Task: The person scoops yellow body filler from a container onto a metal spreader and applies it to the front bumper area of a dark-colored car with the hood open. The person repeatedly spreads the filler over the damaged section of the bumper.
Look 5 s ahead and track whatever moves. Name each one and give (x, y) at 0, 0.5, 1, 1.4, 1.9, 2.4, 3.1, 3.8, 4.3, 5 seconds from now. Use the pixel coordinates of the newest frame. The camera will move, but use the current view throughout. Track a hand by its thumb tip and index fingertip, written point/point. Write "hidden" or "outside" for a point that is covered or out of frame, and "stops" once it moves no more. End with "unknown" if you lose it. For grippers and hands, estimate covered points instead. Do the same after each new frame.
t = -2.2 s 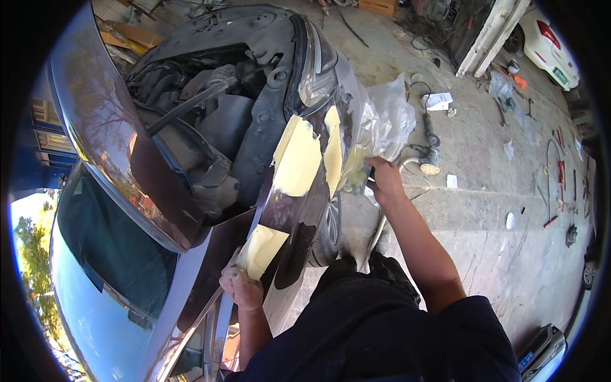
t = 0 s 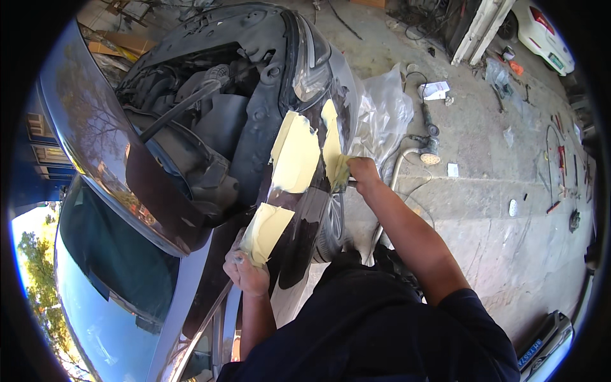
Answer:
wide putty knife loaded with yellow filler: (265, 232) (269, 234) (270, 233) (271, 233) (269, 232) (269, 232) (261, 231) (250, 231) stops
small filler-smeared spreader: (340, 172) (332, 151) (332, 130) (358, 141) (337, 116) (329, 132) (343, 117) (341, 124) (344, 141) (345, 160)
left hand: (242, 252)/(244, 231) (241, 256)/(258, 234) (240, 255)/(258, 233) (240, 253)/(258, 232) (237, 252)/(253, 230) (239, 252)/(251, 229) (235, 250)/(237, 233) (239, 250)/(218, 234) (226, 253)/(232, 240) (235, 254)/(226, 245)
right hand: (346, 161)/(342, 160) (338, 139)/(336, 142) (334, 112)/(335, 116) (365, 128)/(361, 127) (345, 123)/(346, 121) (331, 143)/(331, 135) (351, 120)/(350, 113) (349, 125)/(346, 119) (351, 142)/(349, 139) (352, 163)/(350, 161)

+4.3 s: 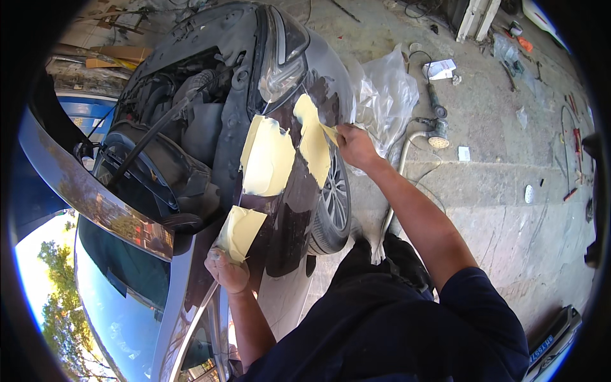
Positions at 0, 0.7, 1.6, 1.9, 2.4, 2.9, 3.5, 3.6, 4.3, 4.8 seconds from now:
small filler-smeared spreader: (331, 134) (336, 152) (345, 177) (336, 165) (330, 164) (320, 182) (342, 166) (340, 167) (340, 166) (331, 160)
left hand: (215, 252)/(223, 239) (226, 253)/(216, 245) (225, 252)/(212, 243) (221, 252)/(210, 243) (225, 251)/(216, 241) (229, 246)/(214, 242) (227, 245)/(205, 240) (228, 245)/(204, 239) (229, 245)/(208, 242) (234, 248)/(215, 243)
right hand: (339, 135)/(337, 131) (344, 156)/(342, 153) (348, 181)/(347, 180) (341, 173)/(339, 171) (330, 173)/(330, 163) (323, 199)/(321, 185) (347, 172)/(344, 166) (343, 174)/(340, 167) (343, 174)/(341, 175) (333, 166)/(333, 162)

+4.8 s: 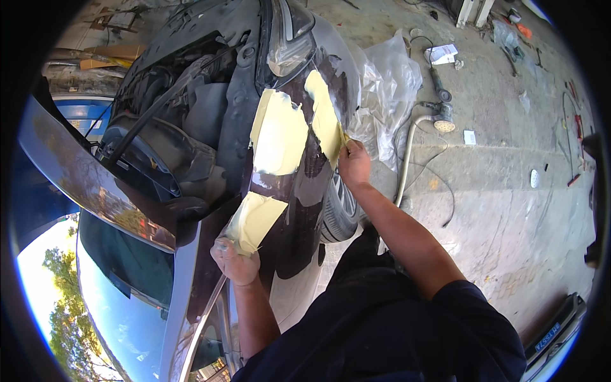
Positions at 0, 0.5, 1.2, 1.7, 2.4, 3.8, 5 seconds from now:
wide putty knife loaded with yellow filler: (255, 221) (260, 220) (267, 216) (270, 214) (275, 215) (276, 217) (390, 179)
small filler-smeared spreader: (342, 140) (336, 154) (344, 148) (329, 120) (335, 129) (335, 120) (434, 154)
left hand: (244, 236)/(222, 231) (230, 240)/(239, 225) (235, 242)/(244, 223) (237, 240)/(252, 228) (240, 238)/(256, 229) (242, 236)/(246, 228) (358, 190)/(369, 163)
right hand: (344, 146)/(343, 143) (335, 169)/(336, 156) (350, 138)/(348, 140) (336, 106)/(331, 106) (339, 120)/(337, 125) (338, 105)/(338, 110) (442, 156)/(442, 153)

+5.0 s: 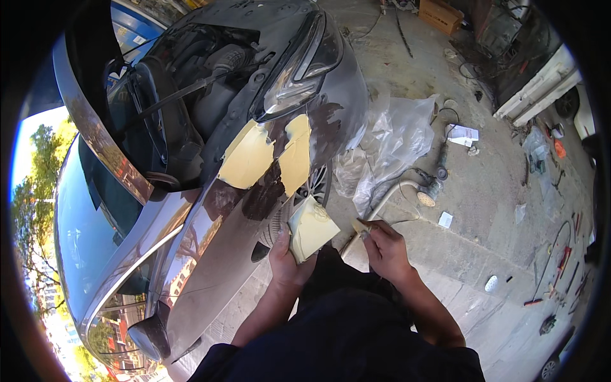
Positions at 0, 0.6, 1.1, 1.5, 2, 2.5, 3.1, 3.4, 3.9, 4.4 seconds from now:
wide putty knife loaded with yellow filler: (310, 229) (259, 228) (251, 212) (249, 211) (250, 207) (249, 207) (248, 212) (249, 213) (249, 212) (286, 212)
small filler-smeared spreader: (360, 227) (314, 136) (318, 158) (312, 153) (320, 152) (323, 132) (301, 149) (285, 163) (307, 138) (313, 184)
left hand: (280, 225)/(302, 209) (230, 227)/(250, 212) (224, 205)/(246, 194) (221, 204)/(244, 192) (223, 200)/(245, 189) (221, 197)/(243, 187) (222, 203)/(243, 193) (223, 204)/(244, 194) (221, 205)/(244, 195) (254, 204)/(279, 196)
right hand: (366, 232)/(367, 230) (315, 147)/(316, 142) (318, 167)/(318, 165) (312, 154)/(310, 157) (326, 151)/(323, 150) (322, 146)/(323, 142) (297, 163)/(304, 152) (290, 181)/(291, 171) (306, 152)/(307, 146) (322, 198)/(316, 189)

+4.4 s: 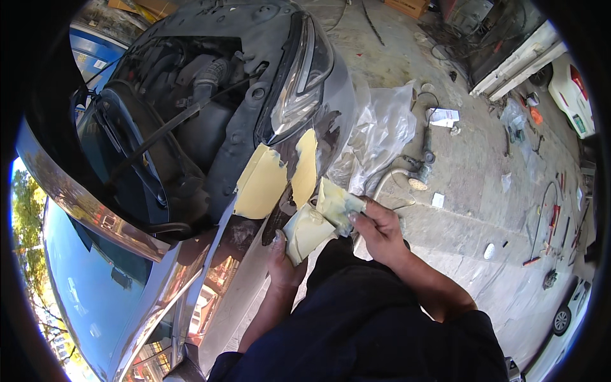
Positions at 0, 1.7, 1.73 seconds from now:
wide putty knife loaded with yellow filler: (306, 232) (365, 154) (362, 156)
small filler-smeared spreader: (338, 204) (380, 168) (382, 164)
left hand: (273, 231)/(294, 216) (360, 165)/(356, 157) (357, 168)/(351, 160)
right hand: (350, 217)/(342, 210) (386, 174)/(380, 167) (388, 168)/(383, 162)

